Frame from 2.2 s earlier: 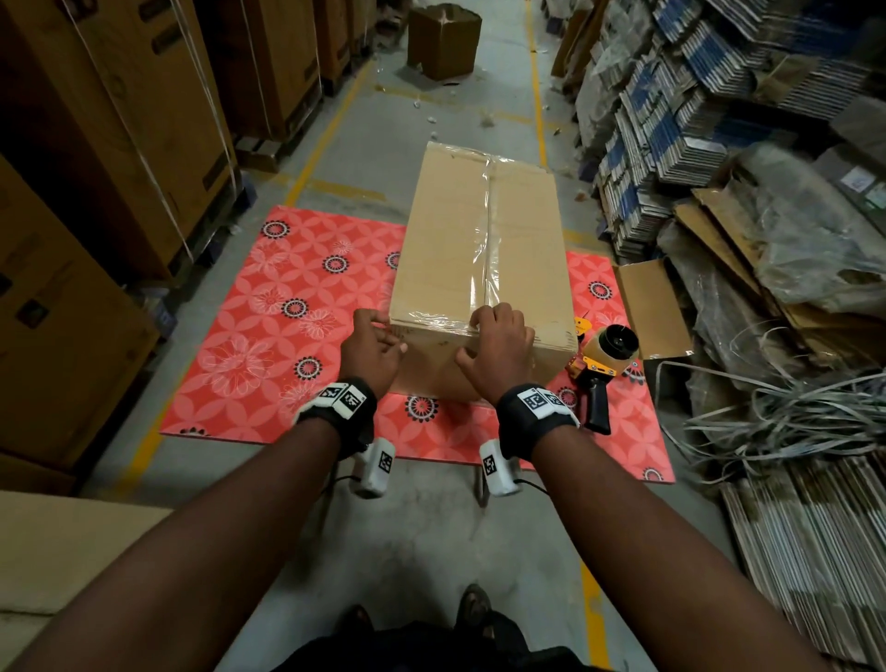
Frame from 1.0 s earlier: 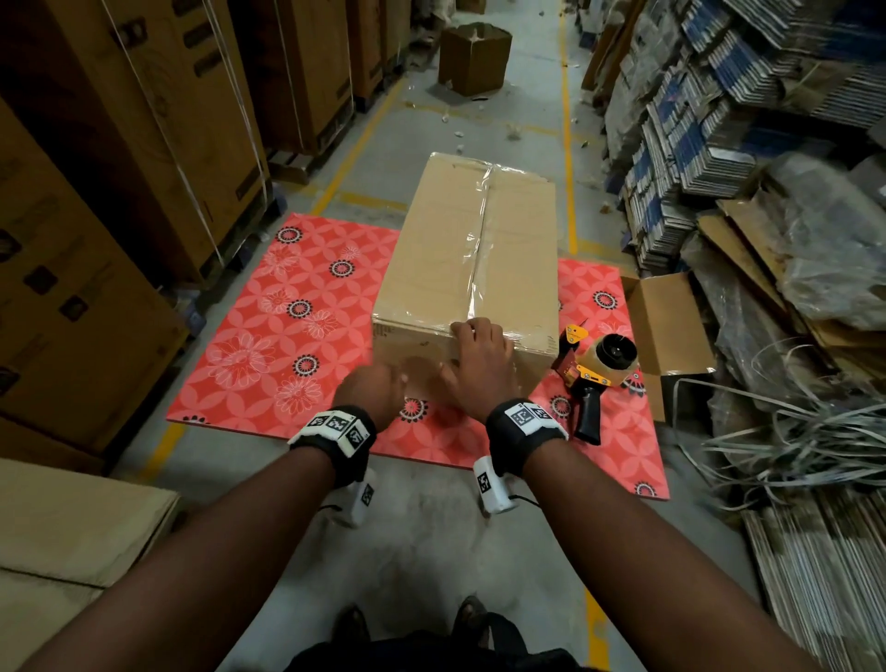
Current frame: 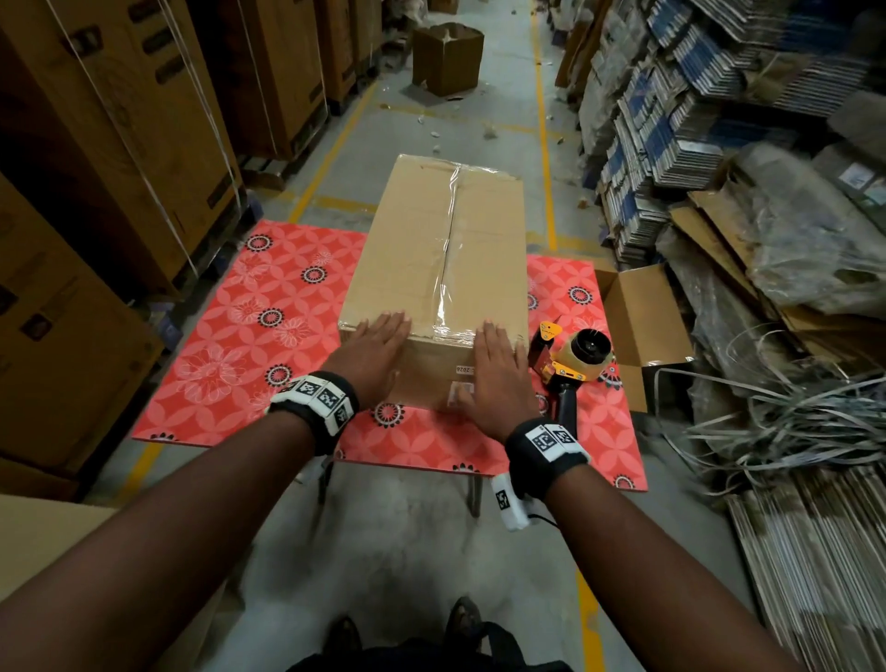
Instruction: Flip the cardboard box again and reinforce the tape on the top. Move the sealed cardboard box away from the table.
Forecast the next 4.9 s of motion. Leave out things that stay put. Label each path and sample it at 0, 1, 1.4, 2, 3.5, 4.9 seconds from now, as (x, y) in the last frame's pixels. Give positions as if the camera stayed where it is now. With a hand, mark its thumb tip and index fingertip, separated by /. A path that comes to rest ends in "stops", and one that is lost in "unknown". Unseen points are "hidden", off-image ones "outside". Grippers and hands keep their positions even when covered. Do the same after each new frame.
cardboard box with glossy taped seams: (440, 270) (443, 275) (457, 293) (445, 278) (440, 276) (540, 347)
left hand: (393, 367)/(406, 315) (389, 344)/(362, 317) (385, 357)/(366, 362) (376, 274)/(370, 247) (395, 221)/(387, 196) (503, 243)/(490, 204)
right hand: (461, 384)/(483, 328) (479, 369)/(516, 336) (505, 367)/(522, 341) (497, 273)/(516, 248) (491, 232)/(512, 210) (644, 322)/(702, 273)

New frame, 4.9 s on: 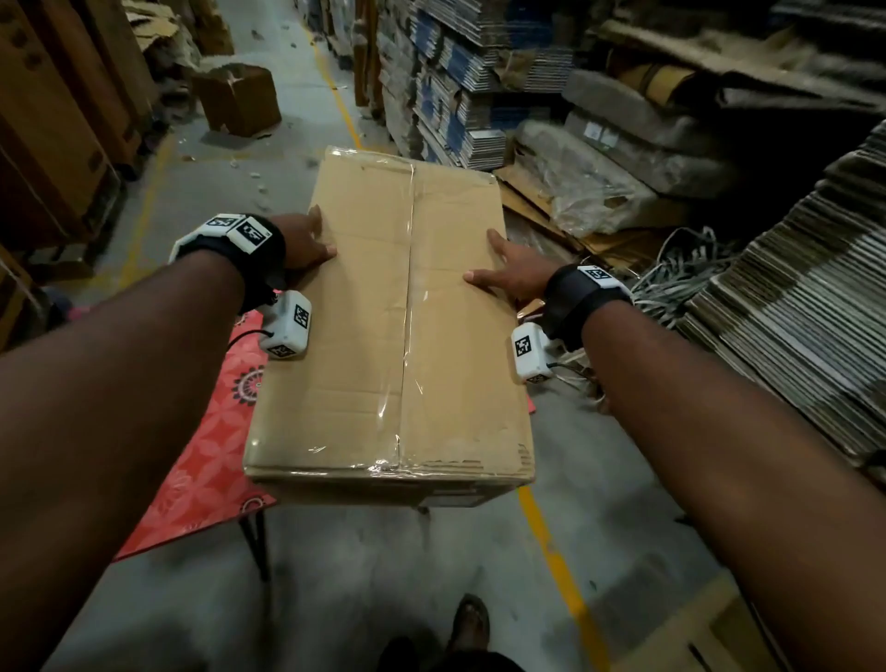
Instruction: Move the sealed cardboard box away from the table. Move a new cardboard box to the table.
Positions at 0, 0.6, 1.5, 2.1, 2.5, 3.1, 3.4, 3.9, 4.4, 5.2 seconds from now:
cardboard box with glossy taped seams: (399, 321) (537, 358) (605, 424) (562, 477) (548, 481) (548, 495) stops
left hand: (334, 246)/(311, 217) (515, 280)/(498, 235) (646, 361)/(631, 322) (582, 413)/(575, 385) (560, 431)/(553, 407) (554, 445)/(549, 422) (553, 446)/(551, 424) (572, 444)/(562, 429) (625, 385)/(603, 366) (208, 550)/(173, 528)
right hand: (466, 273)/(494, 224) (638, 329)/(671, 293) (742, 397)/(762, 366) (647, 439)/(663, 419) (610, 454)/(625, 436) (603, 469)/(619, 453) (602, 470)/(619, 455) (615, 465)/(629, 454) (633, 413)/(637, 400) (256, 497)/(250, 464)

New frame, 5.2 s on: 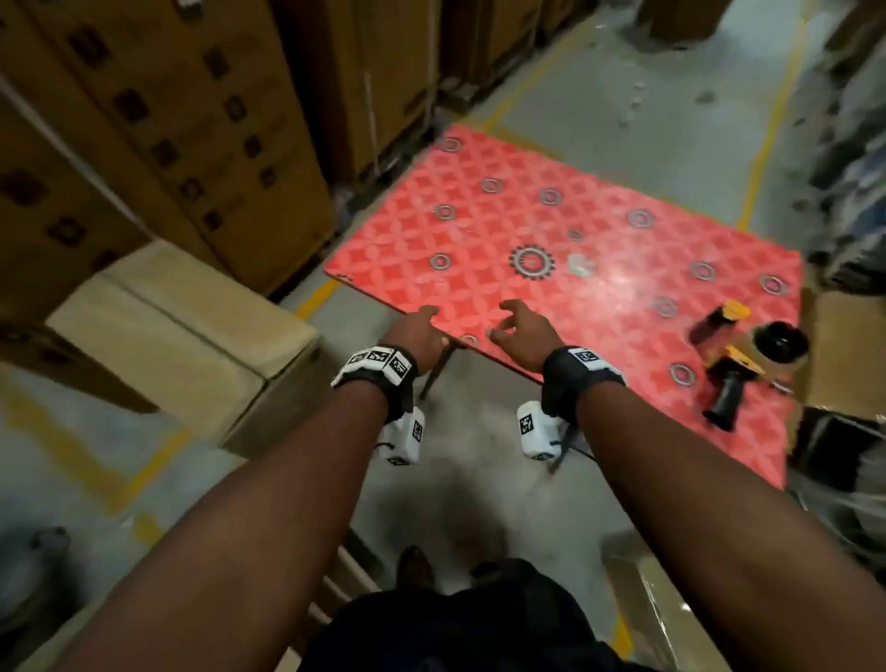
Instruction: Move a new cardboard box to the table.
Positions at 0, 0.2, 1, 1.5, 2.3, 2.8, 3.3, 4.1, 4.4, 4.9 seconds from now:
cardboard box with frayed flaps: (187, 344) (187, 344) (187, 344) (193, 338) (175, 315) (179, 281) (303, 230) (611, 238) (613, 245) (624, 242)
left hand: (439, 338)/(430, 307) (326, 337)/(310, 313) (135, 354)/(102, 349) (142, 357)/(91, 355) (108, 335)/(62, 326) (91, 291)/(36, 274) (205, 209)/(158, 176) (566, 181)/(549, 144) (580, 201)/(561, 171) (576, 251)/(556, 205)
right hand: (487, 333)/(498, 308) (373, 326)/(382, 302) (210, 286)/(215, 271) (223, 295)/(211, 272) (207, 265)/(192, 246) (222, 219)/(210, 194) (372, 170)/(365, 130) (707, 208)/(717, 177) (706, 221)/(717, 194) (691, 255)/(720, 222)

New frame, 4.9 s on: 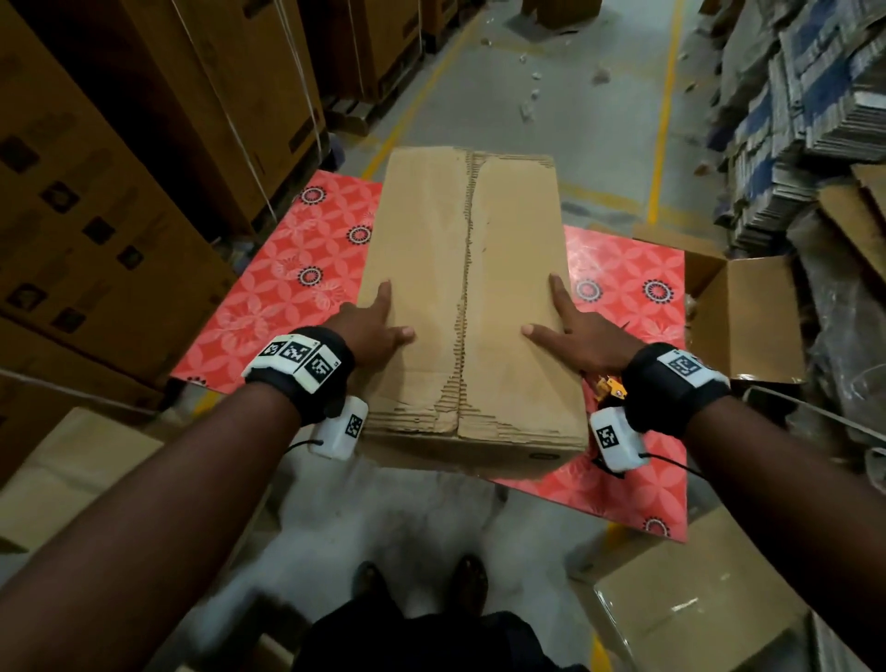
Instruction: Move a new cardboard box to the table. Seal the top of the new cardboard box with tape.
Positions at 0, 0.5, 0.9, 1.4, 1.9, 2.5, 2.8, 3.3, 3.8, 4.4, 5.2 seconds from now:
cardboard box with frayed flaps: (467, 308) (421, 252) (413, 248) (377, 251) (381, 246) (383, 261) (376, 259) (379, 255) (405, 264) (411, 259) (415, 261)
orange and black tape dispenser: (609, 388) (609, 388) (609, 388) (609, 388) (609, 388) (609, 388) (609, 388) (609, 388) (609, 388) (609, 388) (643, 376)
left hand: (412, 331)/(386, 279) (364, 251)/(348, 203) (419, 313)/(385, 260) (354, 321)/(331, 264) (405, 365)/(351, 291) (354, 371)/(311, 292) (350, 367)/(311, 287) (320, 339)/(302, 256) (303, 325)/(322, 233) (473, 337)/(478, 271) (477, 336)/(482, 268)
right hand: (526, 321)/(557, 272) (456, 267)/(504, 231) (438, 302)/(495, 258) (378, 340)/(427, 290) (429, 296)/(450, 246) (462, 310)/(469, 243) (494, 294)/(504, 221) (486, 288)/(512, 247) (501, 341)/(528, 321) (548, 352)/(576, 318) (592, 405)/(604, 424)

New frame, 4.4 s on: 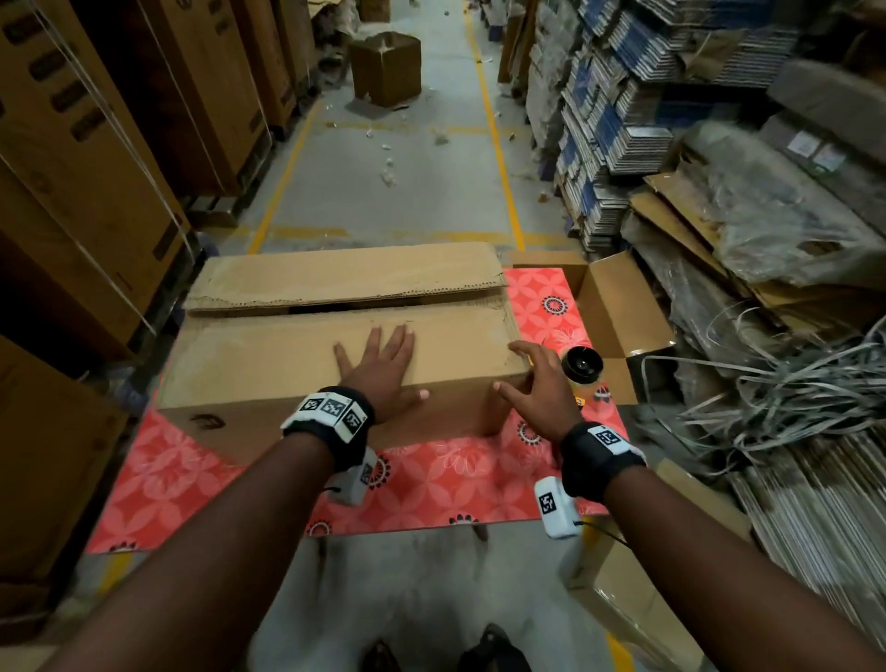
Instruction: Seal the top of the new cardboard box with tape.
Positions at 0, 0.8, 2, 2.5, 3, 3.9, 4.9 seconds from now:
orange and black tape dispenser: (579, 374) (569, 382) (480, 250) (240, 214) (176, 211) (213, 263) (220, 272)
left hand: (428, 394)/(414, 333) (431, 392)/(415, 329) (394, 302)/(423, 324) (224, 294)/(243, 282) (184, 293)/(188, 286) (176, 319)/(174, 328) (184, 318)/(185, 316)
right hand: (497, 386)/(510, 349) (542, 419)/(556, 432) (483, 316)/(493, 313) (309, 279)/(324, 274) (264, 264)/(278, 255) (288, 288)/(293, 270) (295, 299)/(300, 293)

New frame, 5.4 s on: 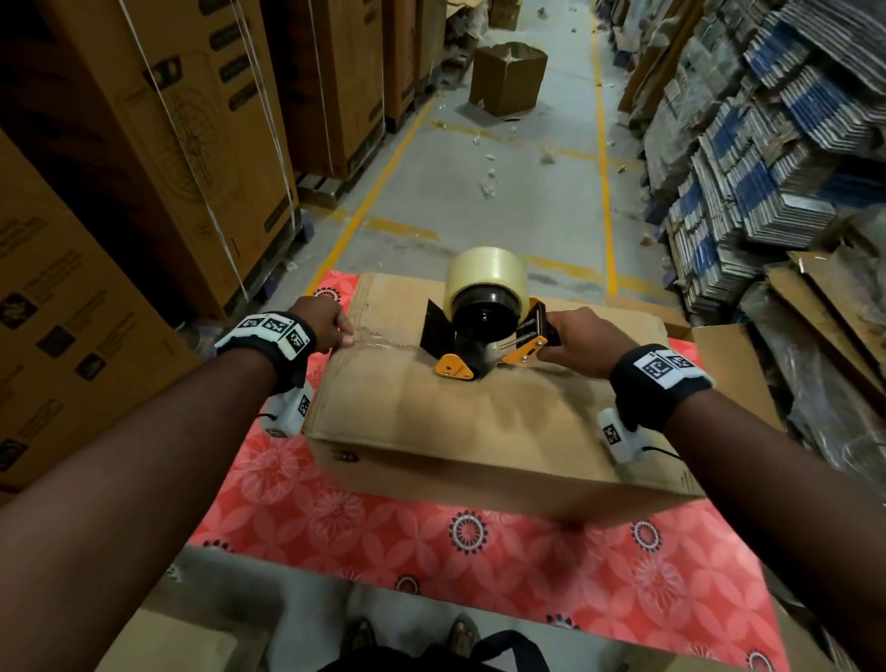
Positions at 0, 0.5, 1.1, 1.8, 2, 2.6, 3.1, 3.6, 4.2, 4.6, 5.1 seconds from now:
cardboard box with frayed flaps: (491, 395) (506, 398) (509, 397) (486, 393) (483, 391) (487, 391) (491, 393) (491, 391) (483, 389) stops
orange and black tape dispenser: (483, 319) (481, 325) (552, 335) (554, 339) (554, 339) (641, 347) (643, 351) (716, 364) (729, 379) (703, 383) (679, 434)
left hand: (350, 339)/(347, 336) (419, 361)/(413, 352) (417, 362)/(417, 352) (485, 366)/(474, 365) (482, 367)/(474, 362) (552, 368)/(534, 371) (577, 382)/(561, 379) (607, 377)/(597, 369) (648, 383)/(625, 372) (643, 383)/(622, 373) (640, 382)/(619, 375)
right hand: (540, 355)/(546, 347) (540, 358)/(541, 349) (608, 374)/(606, 363) (607, 378)/(605, 366) (615, 375)/(617, 363) (691, 392)/(687, 377) (704, 388)/(705, 377) (761, 409)/(753, 392) (764, 428)/(759, 412) (741, 426)/(734, 409) (735, 466)/(734, 458)

